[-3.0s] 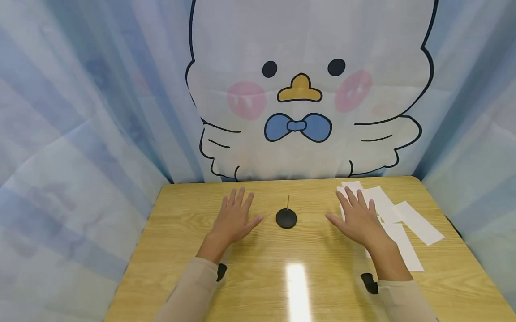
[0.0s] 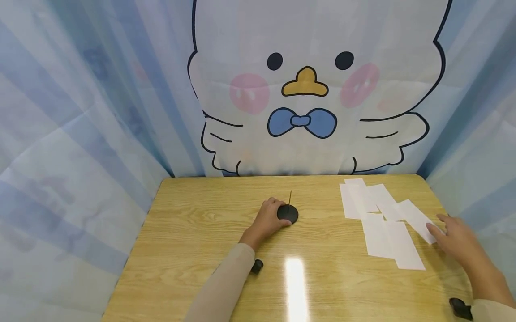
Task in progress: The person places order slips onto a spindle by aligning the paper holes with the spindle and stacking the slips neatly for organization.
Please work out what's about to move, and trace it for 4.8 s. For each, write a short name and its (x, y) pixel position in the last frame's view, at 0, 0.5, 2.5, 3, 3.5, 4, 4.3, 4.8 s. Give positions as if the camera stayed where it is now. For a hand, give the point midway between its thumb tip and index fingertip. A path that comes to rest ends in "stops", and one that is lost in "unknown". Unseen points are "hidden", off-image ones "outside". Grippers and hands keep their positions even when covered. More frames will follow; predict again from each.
white paper order slip: (420, 221) (419, 221) (417, 222) (419, 220) (418, 214) (407, 206) (398, 200) (373, 195)
left hand: (291, 211) (290, 211) (291, 211) (290, 212) (291, 212) (290, 207) (288, 200) (289, 190)
right hand: (433, 218) (434, 221) (435, 229) (434, 223) (435, 218) (425, 212) (415, 206) (389, 199)

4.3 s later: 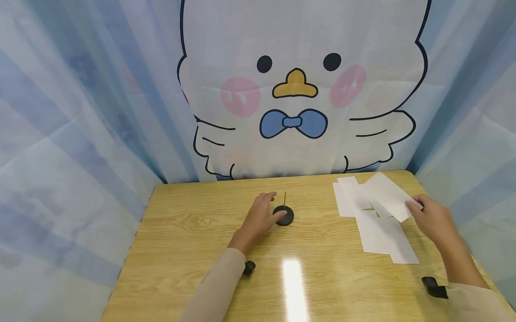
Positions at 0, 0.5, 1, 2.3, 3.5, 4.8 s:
white paper order slip: (389, 196) (365, 191) (339, 191) (307, 190) (305, 195) (304, 200)
left hand: (282, 201) (283, 191) (292, 184) (286, 182) (284, 188) (284, 192)
right hand: (407, 201) (381, 196) (356, 193) (325, 192) (323, 197) (321, 203)

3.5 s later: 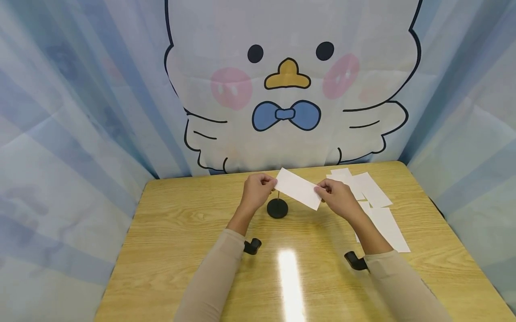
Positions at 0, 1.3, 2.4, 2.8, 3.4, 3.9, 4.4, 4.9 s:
white paper order slip: (299, 189) (298, 194) (293, 210) (292, 214) stops
left hand: (278, 182) (278, 186) (276, 195) (277, 198) (276, 201) (274, 200) (275, 203) (276, 206)
right hand: (316, 190) (315, 196) (309, 217) (308, 223) (309, 221) (327, 208) (358, 202) (384, 207)

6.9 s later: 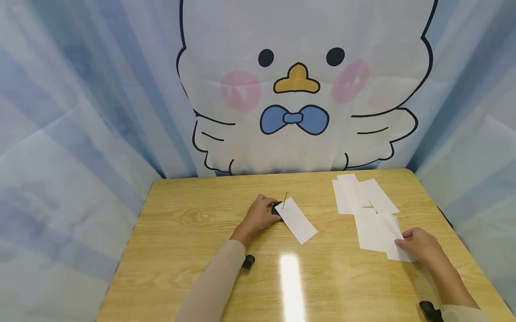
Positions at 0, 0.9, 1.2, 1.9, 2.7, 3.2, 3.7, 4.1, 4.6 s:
white paper order slip: (395, 237) (398, 235) (400, 231) (388, 216) (365, 207) (345, 201) (322, 201) (314, 200) (310, 199)
left hand: (281, 208) (281, 208) (281, 208) (278, 205) (278, 191) (285, 185) (293, 183) (292, 185) (288, 185)
right hand: (400, 238) (404, 234) (408, 227) (397, 213) (368, 201) (349, 195) (327, 196) (318, 195) (320, 196)

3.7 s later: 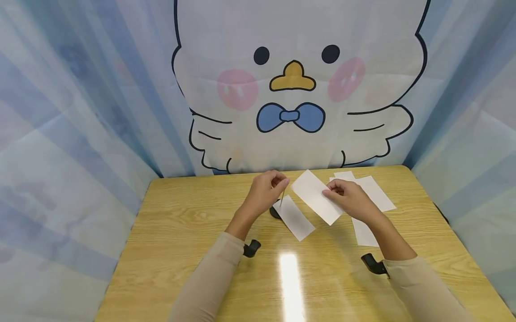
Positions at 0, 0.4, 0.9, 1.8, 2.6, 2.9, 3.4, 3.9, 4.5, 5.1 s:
white paper order slip: (318, 197) (309, 196) (306, 196) (304, 197) (304, 196) (303, 196) (303, 198) (302, 200) stops
right hand: (324, 193) (315, 192) (317, 194) (317, 198) (319, 197) (319, 198) (318, 201) (316, 204) stops

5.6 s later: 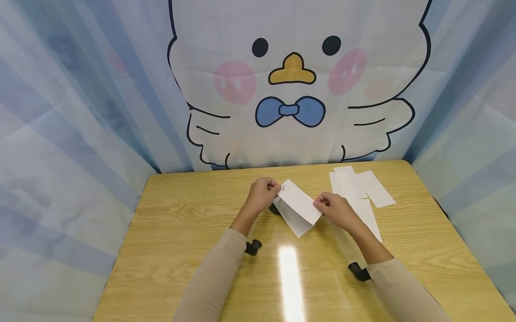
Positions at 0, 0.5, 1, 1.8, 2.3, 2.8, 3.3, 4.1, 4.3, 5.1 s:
white paper order slip: (300, 201) (298, 208) (296, 212) stops
white paper order slip: (366, 216) (366, 216) (366, 216) (366, 216) (366, 216) (366, 216) (366, 216) (369, 227) (369, 226) (376, 222)
left hand: (282, 188) (281, 191) (281, 196) (279, 199) stops
right hand: (316, 204) (314, 211) (311, 216) (311, 220) (324, 212) (351, 207) (370, 213) (370, 221) (369, 221) (373, 219)

